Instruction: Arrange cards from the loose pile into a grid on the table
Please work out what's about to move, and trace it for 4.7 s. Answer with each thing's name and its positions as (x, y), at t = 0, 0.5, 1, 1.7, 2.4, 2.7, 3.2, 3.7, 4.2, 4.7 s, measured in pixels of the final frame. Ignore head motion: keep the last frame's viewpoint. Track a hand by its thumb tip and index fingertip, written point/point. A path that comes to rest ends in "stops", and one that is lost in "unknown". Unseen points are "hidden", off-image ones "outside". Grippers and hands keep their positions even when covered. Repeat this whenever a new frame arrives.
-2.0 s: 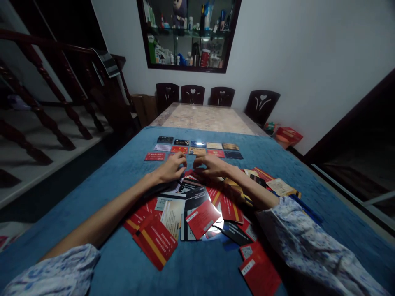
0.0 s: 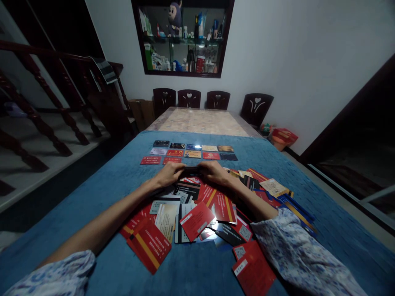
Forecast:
black card with white text: (191, 172) (191, 168) (192, 168) (191, 167) (187, 165) (184, 164) (174, 157) (165, 148) (160, 142) (159, 142)
left hand: (183, 170)/(189, 172) (180, 171)/(188, 165) (181, 173)/(189, 165) (181, 174)/(188, 162) (179, 171)/(185, 158) (176, 170)/(182, 159) (167, 162)/(174, 154) (158, 155)/(164, 147) (152, 149)/(159, 143) (153, 147)/(159, 143)
right hand: (202, 172)/(196, 172) (202, 172)/(192, 165) (203, 173)/(193, 163) (202, 174)/(192, 161) (196, 173)/(189, 158) (191, 172)/(187, 158) (181, 165)/(180, 153) (170, 155)/(172, 146) (167, 149)/(167, 144) (165, 147)/(166, 142)

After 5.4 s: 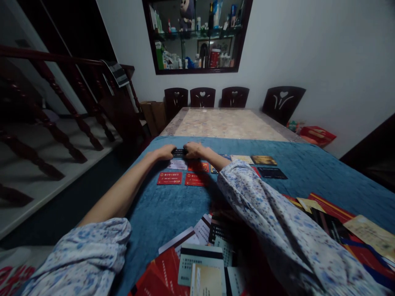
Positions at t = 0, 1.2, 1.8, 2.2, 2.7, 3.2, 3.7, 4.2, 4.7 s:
gold card: hidden hidden hidden hidden hidden (254, 203) (249, 194) (242, 191) (239, 191)
left hand: (171, 156)/(176, 155) (169, 155)/(177, 146) (187, 155)/(194, 149) (200, 167)/(209, 161) (218, 178)/(230, 174) (240, 201)/(259, 202) (228, 197)/(240, 194) (227, 197)/(237, 191) (228, 193)/(231, 194)
right hand: (186, 156)/(185, 152) (188, 156)/(184, 148) (212, 152)/(204, 151) (235, 160)/(224, 161) (261, 173)/(246, 174) (268, 187)/(255, 185) (258, 192)/(252, 191) (247, 194)/(239, 190) (245, 197)/(239, 191)

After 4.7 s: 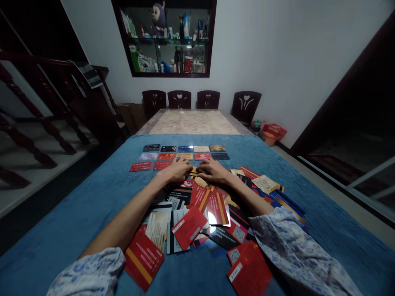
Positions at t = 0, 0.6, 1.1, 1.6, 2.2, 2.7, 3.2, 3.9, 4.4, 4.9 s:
gold card: (194, 171) (194, 169) (195, 165) (194, 165) (193, 165) (196, 165) (205, 158) (215, 147) stops
left hand: (186, 174)/(190, 175) (187, 171)/(189, 173) (186, 165)/(191, 166) (185, 166)/(191, 164) (184, 169)/(191, 163) (189, 171)/(192, 162) (197, 164)/(199, 157) (209, 151)/(209, 149) stops
right hand: (198, 175)/(196, 172) (199, 171)/(196, 170) (203, 165)/(198, 161) (205, 168)/(197, 160) (205, 168)/(197, 159) (205, 169)/(199, 160) (212, 162)/(208, 156) (224, 151)/(221, 150) stops

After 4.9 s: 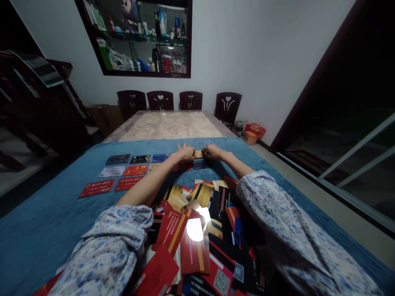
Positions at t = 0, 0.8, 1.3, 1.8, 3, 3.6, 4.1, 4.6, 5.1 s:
black card with white text: hidden hidden hidden hidden (215, 189) (212, 186) (211, 185) (208, 179) (202, 174)
left hand: (191, 158)/(193, 156) (190, 158)/(193, 155) (191, 163)/(199, 157) (205, 184)/(218, 178) (204, 194)/(213, 192) (200, 191)/(206, 189) (203, 189)/(201, 192) (197, 179)/(202, 180) (190, 174)/(197, 172)
right hand: (207, 156)/(203, 155) (205, 155)/(201, 153) (206, 156)/(202, 152) (214, 165)/(207, 163) (217, 191)/(217, 188) (218, 195)/(212, 187) (221, 189)/(215, 189) (218, 176)/(216, 180) (211, 171)/(204, 169)

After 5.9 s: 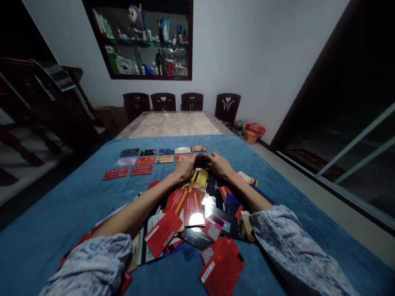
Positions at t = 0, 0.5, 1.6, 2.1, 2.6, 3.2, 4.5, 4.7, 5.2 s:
black card with white text: (201, 162) (200, 160) (180, 166) (164, 165) (148, 163) (136, 157) (130, 154) stops
left hand: (192, 167)/(197, 158) (190, 168)/(196, 156) (172, 172)/(177, 162) (157, 171)/(162, 162) (143, 170)/(149, 160) (130, 165)/(137, 158) (124, 160)/(129, 156) (124, 160)/(130, 156) (123, 159)/(132, 151)
right hand: (209, 164)/(202, 156) (206, 166)/(199, 154) (188, 171)/(185, 161) (173, 170)/(172, 162) (160, 168)/(159, 160) (142, 166)/(146, 158) (139, 159)/(137, 155) stops

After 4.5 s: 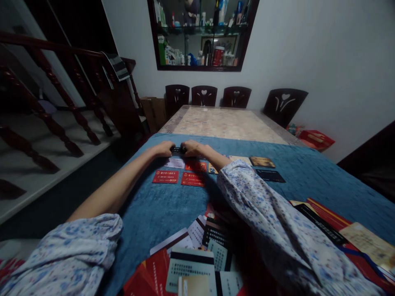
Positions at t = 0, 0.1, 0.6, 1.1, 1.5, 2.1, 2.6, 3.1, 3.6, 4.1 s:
red card with gold stripe: (252, 242) (252, 242) (252, 242) (252, 242) (252, 242) (252, 242) (252, 242) (253, 244) (250, 226) (247, 220)
left hand: (169, 155)/(174, 152) (169, 156)/(174, 151) (169, 154)/(176, 146) (169, 155)/(178, 147) (187, 164)/(194, 157) (216, 185)/(225, 181) (252, 220)/(247, 219) (259, 229)/(250, 223) (247, 207)/(245, 208) (243, 201)/(244, 204)
right hand: (185, 157)/(182, 152) (185, 156)/(182, 151) (186, 157)/(182, 151) (195, 156)/(189, 149) (211, 164)/(204, 159) (242, 185)/(234, 183) (258, 201)/(250, 199) (263, 207)/(255, 206) (266, 217)/(250, 208) (266, 223)/(249, 219)

